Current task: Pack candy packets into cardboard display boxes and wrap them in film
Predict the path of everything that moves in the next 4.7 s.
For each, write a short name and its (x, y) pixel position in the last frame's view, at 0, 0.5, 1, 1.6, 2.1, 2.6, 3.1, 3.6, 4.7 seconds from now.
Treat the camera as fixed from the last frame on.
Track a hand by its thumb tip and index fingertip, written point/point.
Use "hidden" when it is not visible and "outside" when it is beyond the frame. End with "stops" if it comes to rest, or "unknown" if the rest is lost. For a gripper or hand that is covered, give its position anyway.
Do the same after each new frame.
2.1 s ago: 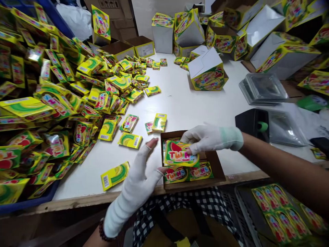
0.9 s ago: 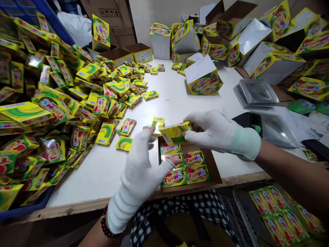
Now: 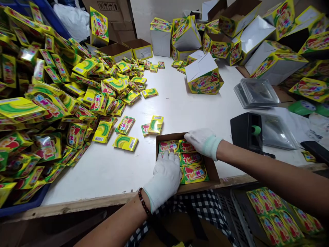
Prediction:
stack of yellow candy packets: (126, 143) (126, 143) (126, 143) (127, 145) (132, 150) (158, 141) (161, 114) (161, 124) (153, 120)
yellow Twins candy packet: (156, 124) (156, 124) (156, 124) (156, 124) (156, 124) (156, 124) (149, 125) (153, 130) hidden
yellow Twins candy packet: (125, 125) (125, 125) (125, 125) (125, 125) (125, 125) (125, 125) (125, 125) (125, 125) (150, 114)
left hand: (182, 170)/(177, 155) (183, 175)/(180, 158) (183, 175)/(180, 158) (123, 151)/(128, 143) (132, 158)/(125, 140) (141, 135)/(149, 133) (155, 114)/(155, 120) (149, 132)/(148, 127) (150, 114)/(151, 116)
right hand: (191, 140)/(190, 142) (191, 146)/(188, 144) (191, 158)/(181, 148) (186, 154)/(179, 149) (167, 152)/(155, 150) (174, 139)/(167, 136) (171, 115)/(168, 112) (170, 124)/(164, 119) (158, 124)/(159, 115)

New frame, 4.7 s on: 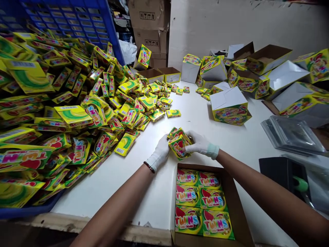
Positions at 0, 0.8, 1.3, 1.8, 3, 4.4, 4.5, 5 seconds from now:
stack of yellow candy packets: (179, 143) (186, 144) (191, 137) (193, 223) (194, 220) stops
stack of yellow candy packets: hidden hidden hidden hidden (172, 140) (173, 135) (173, 134) (177, 145)
left hand: (176, 136)/(174, 136) (179, 136)/(180, 131) (171, 138)/(170, 132) (175, 206)/(176, 181) (164, 146)/(171, 141) (153, 127)/(155, 124) (160, 134)/(164, 132) (115, 143)/(101, 128)
right hand: (183, 148)/(184, 138) (182, 150)/(181, 133) (193, 145)/(192, 130) (190, 221)/(188, 217) (170, 143)/(170, 141) (173, 135)/(168, 132) (171, 134)/(166, 132) (181, 152)/(177, 144)

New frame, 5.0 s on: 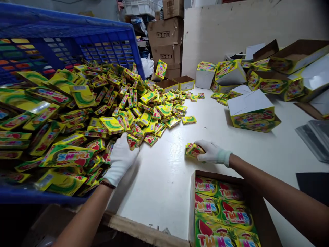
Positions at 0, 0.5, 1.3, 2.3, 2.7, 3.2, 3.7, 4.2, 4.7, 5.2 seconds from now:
stack of yellow candy packets: (215, 237) (215, 237) (215, 237) (222, 240) (216, 232) stops
stack of yellow candy packets: (194, 151) (194, 150) (197, 152) (207, 197) (211, 201) (212, 205) stops
stack of yellow candy packets: hidden hidden hidden hidden hidden hidden hidden (197, 148) (205, 151) (201, 153)
left hand: (138, 146)/(128, 133) (183, 139)/(186, 142) (192, 144)/(193, 141) outside/(223, 233) (165, 148)/(161, 140) (169, 137)/(166, 136) (164, 127)/(160, 124) (164, 131)/(161, 128) (169, 144)/(172, 133) (198, 168)/(194, 155)
right hand: (199, 158)/(195, 149) (199, 158)/(195, 149) (196, 158)/(192, 142) (202, 195)/(208, 202) (205, 196)/(202, 193) (192, 150)/(188, 151) (152, 146)/(152, 140) (205, 155)/(204, 151) (213, 157)/(206, 146) (210, 157)/(204, 144)

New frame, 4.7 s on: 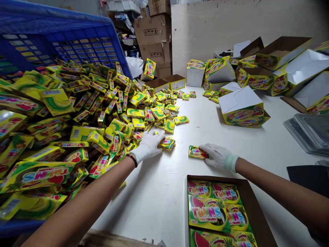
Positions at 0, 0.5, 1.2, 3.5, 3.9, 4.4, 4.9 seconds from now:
stack of yellow candy packets: (198, 152) (194, 155) (192, 153) (195, 161) (199, 157) (200, 150) (205, 146)
left hand: (160, 149)/(164, 136) (192, 171)/(188, 158) (195, 142)/(192, 131) (192, 152)/(185, 149) (197, 166)/(194, 143) (200, 152)/(193, 140) (194, 156)/(190, 152)
right hand: (206, 158)/(200, 148) (203, 160)/(196, 146) (193, 142)/(187, 140) (199, 164)/(194, 152) (204, 167)/(193, 146) (199, 164)/(196, 141) (204, 148)/(201, 141)

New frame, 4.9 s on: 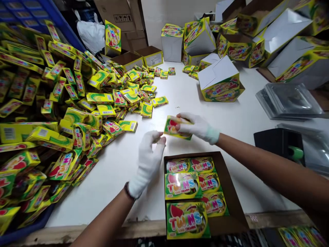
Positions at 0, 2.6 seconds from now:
stack of yellow candy packets: (178, 128) (176, 166)
yellow Twins candy packet: (127, 126) (138, 125)
left hand: (167, 140)/(164, 136) (137, 135)/(139, 122)
right hand: (177, 130)/(176, 123) (205, 165)/(197, 156)

